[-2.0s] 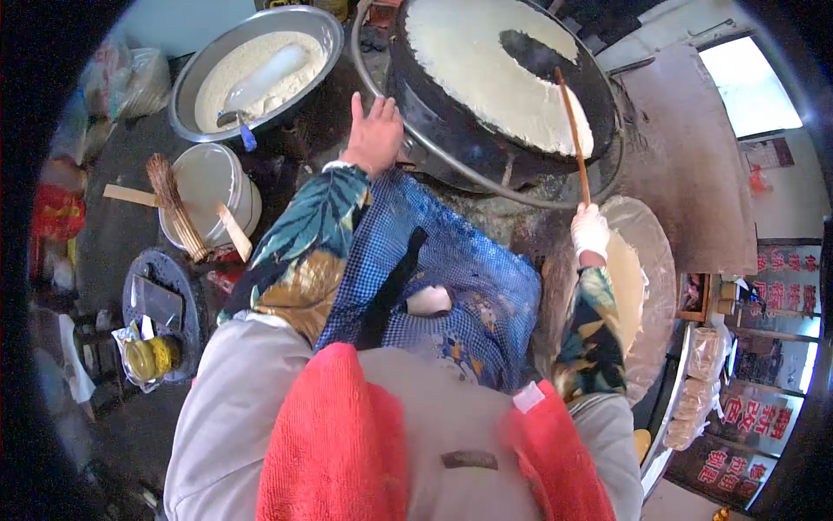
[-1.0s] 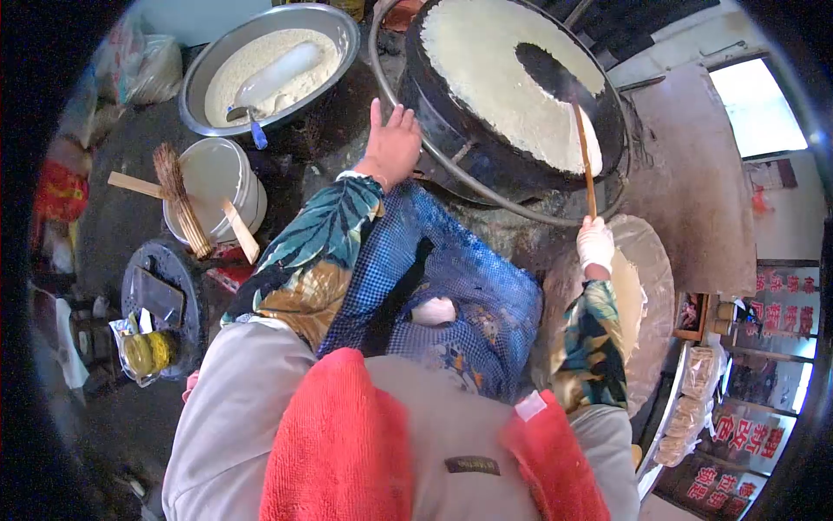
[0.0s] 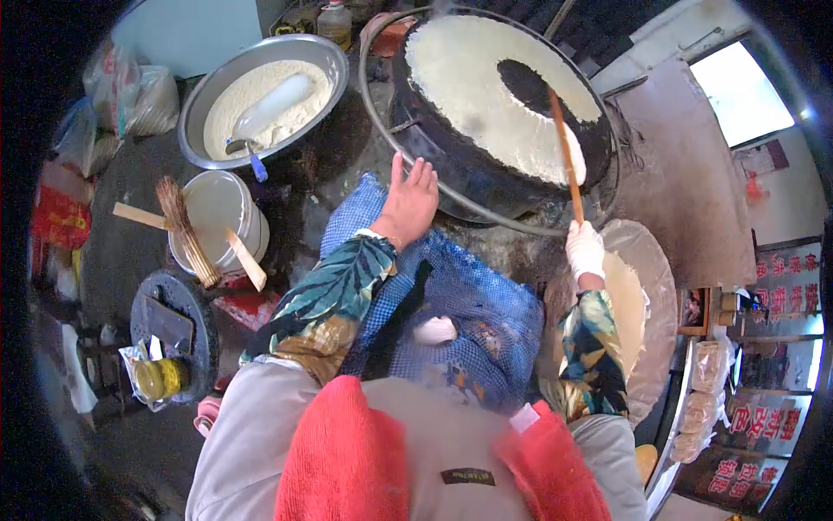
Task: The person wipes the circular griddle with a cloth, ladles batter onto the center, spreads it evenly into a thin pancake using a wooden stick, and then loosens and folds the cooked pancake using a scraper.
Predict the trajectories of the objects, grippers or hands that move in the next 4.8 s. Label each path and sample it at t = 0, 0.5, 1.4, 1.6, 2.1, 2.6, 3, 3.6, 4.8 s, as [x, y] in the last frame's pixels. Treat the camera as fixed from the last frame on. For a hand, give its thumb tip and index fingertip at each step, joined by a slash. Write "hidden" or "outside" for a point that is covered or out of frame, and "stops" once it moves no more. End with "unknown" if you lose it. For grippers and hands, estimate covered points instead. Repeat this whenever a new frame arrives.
round black griddle with metal ring: [495, 104] [502, 103] [501, 107] [505, 105] [507, 107] [514, 103] [516, 104] [520, 102] [503, 86]
flat wooden spreading stick: [568, 159] [566, 165] [564, 165] [540, 154] [571, 160] [564, 166] [558, 156] [540, 156] [541, 130]
left hand: [426, 194]/[431, 171] [393, 165]/[398, 141] [404, 173]/[409, 150] [407, 176]/[412, 151] [418, 190]/[424, 166] [386, 157]/[391, 132] [459, 217]/[466, 196] [443, 210]/[449, 187] [389, 154]/[396, 130]
right hand: [573, 221]/[579, 230] [575, 233]/[581, 241] [571, 229]/[577, 236] [561, 227]/[568, 234] [572, 226]/[578, 233] [572, 230]/[577, 239] [567, 220]/[572, 229] [569, 232]/[577, 234] [568, 200]/[576, 207]

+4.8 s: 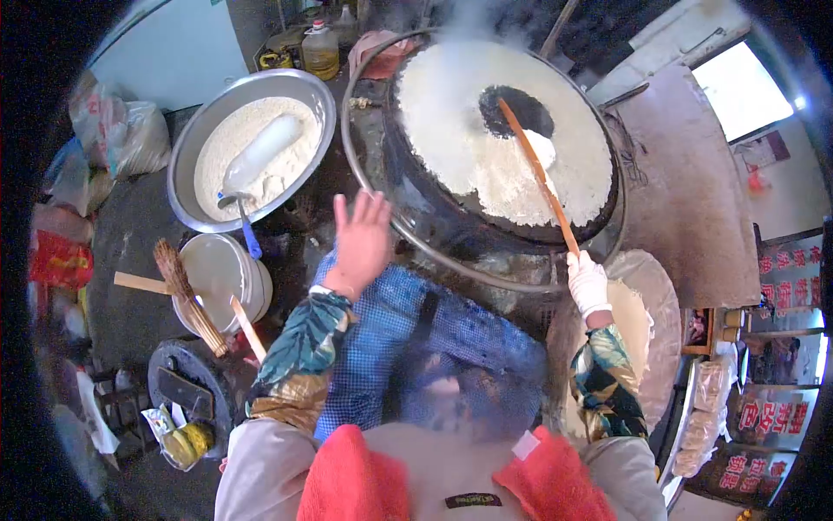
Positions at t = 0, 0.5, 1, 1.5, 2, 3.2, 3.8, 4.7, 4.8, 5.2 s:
round black griddle with metal ring: [498, 143] [500, 143] [491, 137] [491, 138] [498, 143] [488, 136] [472, 146] [493, 150] [496, 147] [499, 143]
flat wooden spreading stick: [541, 178] [540, 187] [553, 195] [571, 190] [566, 185] [582, 205] [580, 191] [556, 188] [550, 181] [526, 172]
left hand: [380, 230]/[385, 202] [400, 253]/[407, 224] [369, 237]/[370, 198] [374, 233]/[376, 194] [439, 284]/[453, 253] [392, 226]/[389, 218] [321, 142]/[325, 130] [390, 222]/[387, 224] [433, 266]/[438, 251] [377, 298]/[381, 262]
right hand: [569, 256]/[577, 261] [571, 262]/[578, 267] [568, 259]/[570, 264] [582, 252]/[581, 258] [582, 250]/[584, 258] [582, 258]/[583, 263] [595, 250]/[596, 257] [552, 239]/[552, 229] [549, 233]/[547, 223] [526, 230]/[528, 217]

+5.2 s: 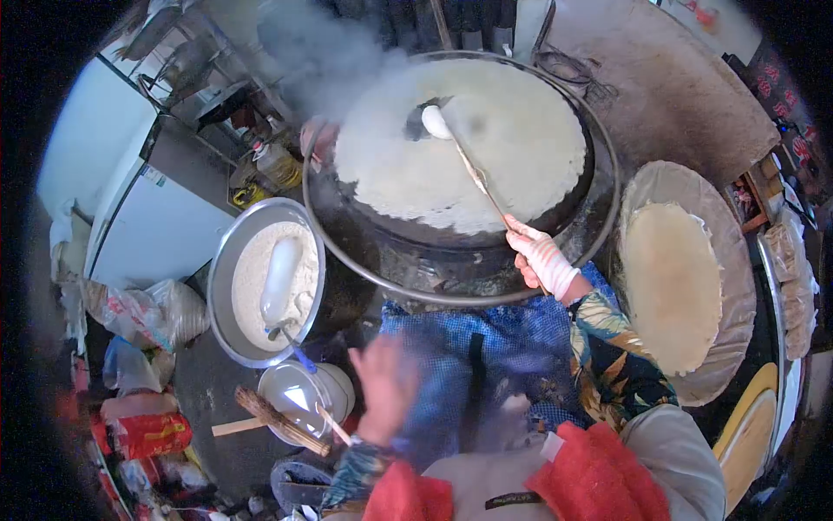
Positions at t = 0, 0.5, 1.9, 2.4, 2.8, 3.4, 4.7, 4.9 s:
flat wooden spreading stick: [479, 182] [468, 211] [533, 222] [493, 192] [515, 188] [547, 149] [493, 192] [550, 151]
metal ladle with blue handle: [292, 343] [289, 342] [446, 159] [471, 159] [368, 188] [296, 332] stops
left hand: [412, 365]/[398, 337] [312, 356]/[308, 357] [454, 221]/[448, 199] [493, 184]/[504, 186] [366, 239]/[394, 228] [296, 356]/[298, 356] [471, 307]/[447, 296] [475, 311]/[463, 296]
right hand: [509, 236]/[508, 220] [490, 275]/[487, 257] [531, 296]/[532, 278] [515, 272]/[517, 248] [554, 242]/[544, 227] [571, 205]/[568, 191] [544, 272]/[539, 248] [594, 218]/[587, 190]

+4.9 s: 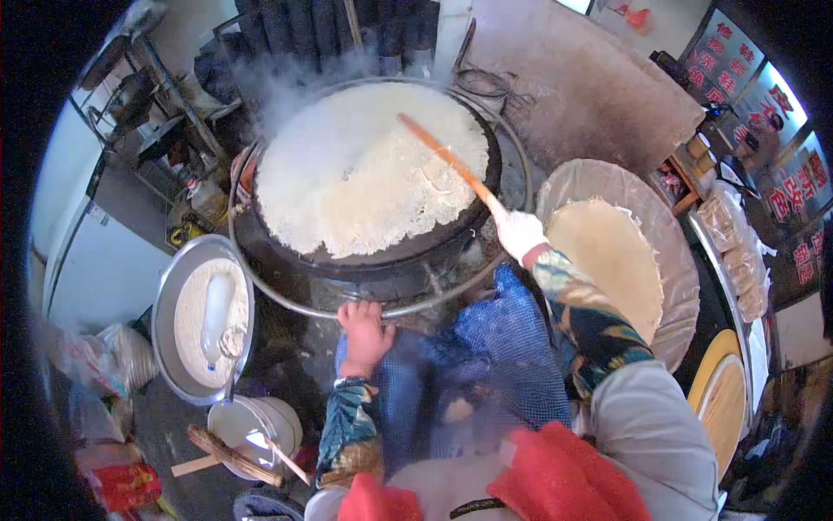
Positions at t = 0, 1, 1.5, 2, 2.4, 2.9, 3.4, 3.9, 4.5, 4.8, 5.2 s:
flat wooden spreading stick: [453, 163] [421, 189] [400, 222] [439, 170] [476, 120] [475, 187] [268, 435] [253, 454] hidden hidden hidden
long curved wooden slat: [289, 461] [289, 461] [289, 461] [289, 461] [289, 461] [289, 461] [289, 461] [283, 472] [387, 217] [480, 228] [506, 253]
left hand: [393, 326]/[379, 313] [298, 309]/[299, 299] [427, 323]/[419, 296] [315, 312]/[314, 313] [260, 284]/[261, 284] [268, 286]/[269, 286] [452, 354]/[449, 354] [428, 390]/[426, 383] [428, 358]/[422, 340] [499, 283]/[498, 239] [508, 265]/[505, 225]
right hand: [503, 221]/[493, 195] [483, 243]/[471, 217] [435, 287]/[424, 276] [492, 227]/[489, 220] [507, 162]/[505, 151] [502, 255]/[504, 233] [326, 449]/[325, 447] [315, 511]/[321, 507] [499, 409]/[477, 383] [552, 375]/[558, 335] [550, 345]/[542, 325]

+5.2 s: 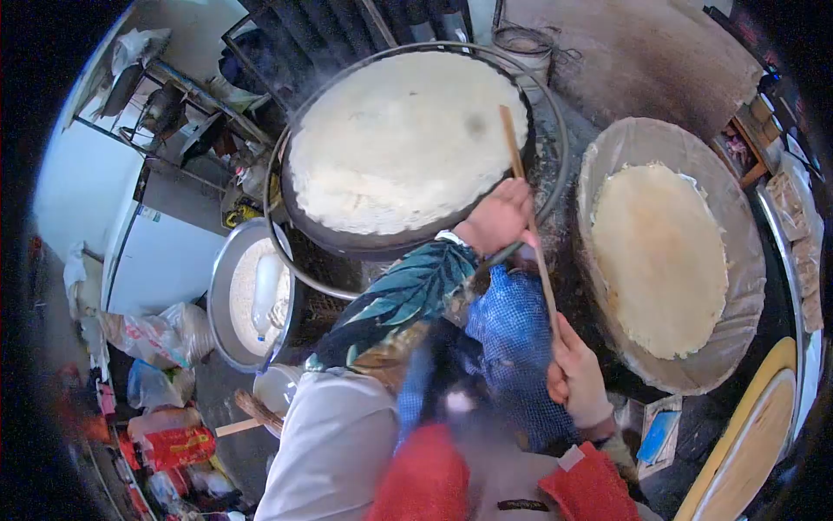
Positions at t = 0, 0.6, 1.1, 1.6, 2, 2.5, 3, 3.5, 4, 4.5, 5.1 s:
long curved wooden slat: [532, 228] [361, 207] [506, 208] [373, 206] [451, 204] [364, 225] [532, 175] [367, 176] [451, 230] [350, 238] [452, 163]
left hand: [531, 243]/[528, 197] [360, 201]/[348, 184] [505, 225]/[506, 181] [374, 208]/[358, 186] [456, 243]/[443, 175] [348, 227]/[339, 201] [529, 190]/[523, 147] [370, 178]/[355, 160] [461, 258]/[442, 198] [351, 246]/[333, 214] [461, 176]/[448, 145]
right hand: [562, 347]/[562, 319] [410, 267]/[406, 250] [523, 327]/[531, 302] [425, 276]/[421, 261] [493, 340]/[504, 308] [414, 291]/[410, 270] [564, 274]/[555, 263] [413, 229]/[412, 222] [493, 367]/[498, 338] [403, 315]/[402, 294] [496, 251]/[484, 240]

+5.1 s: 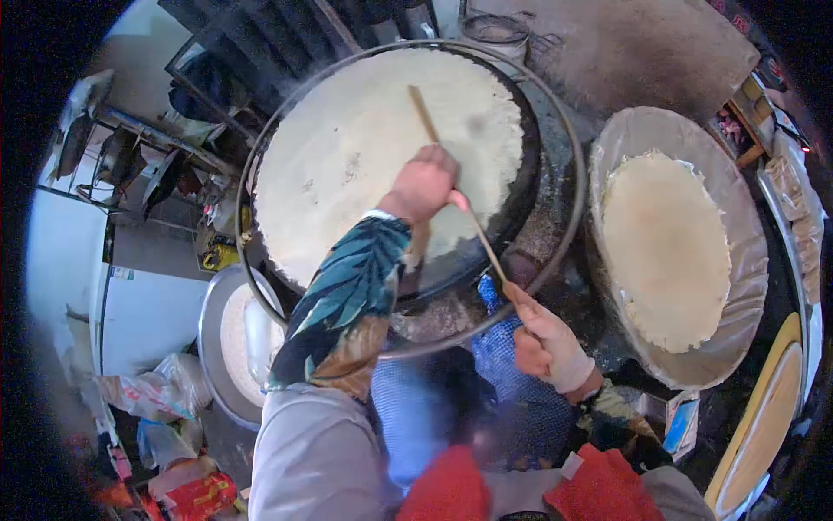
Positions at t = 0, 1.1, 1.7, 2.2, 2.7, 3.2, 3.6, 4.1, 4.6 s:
long curved wooden slat: [465, 202] [408, 244] [352, 300] [331, 362] [571, 290] [459, 208] [333, 288] [481, 180] [343, 249]
left hand: [467, 207]/[447, 168] [416, 246]/[394, 207] [370, 361]/[351, 346] [458, 375]/[436, 347] [565, 301]/[568, 243] [448, 201]/[439, 175] [312, 291]/[296, 262] [469, 172]/[465, 146] [323, 250]/[311, 228]
right hand: [530, 307]/[510, 288] [482, 352]/[461, 331] [438, 378]/[433, 347] [445, 429]/[430, 395] [603, 422]/[600, 393] [532, 315]/[509, 295] [412, 348]/[399, 327] [533, 285]/[519, 264] [415, 314]/[406, 280]

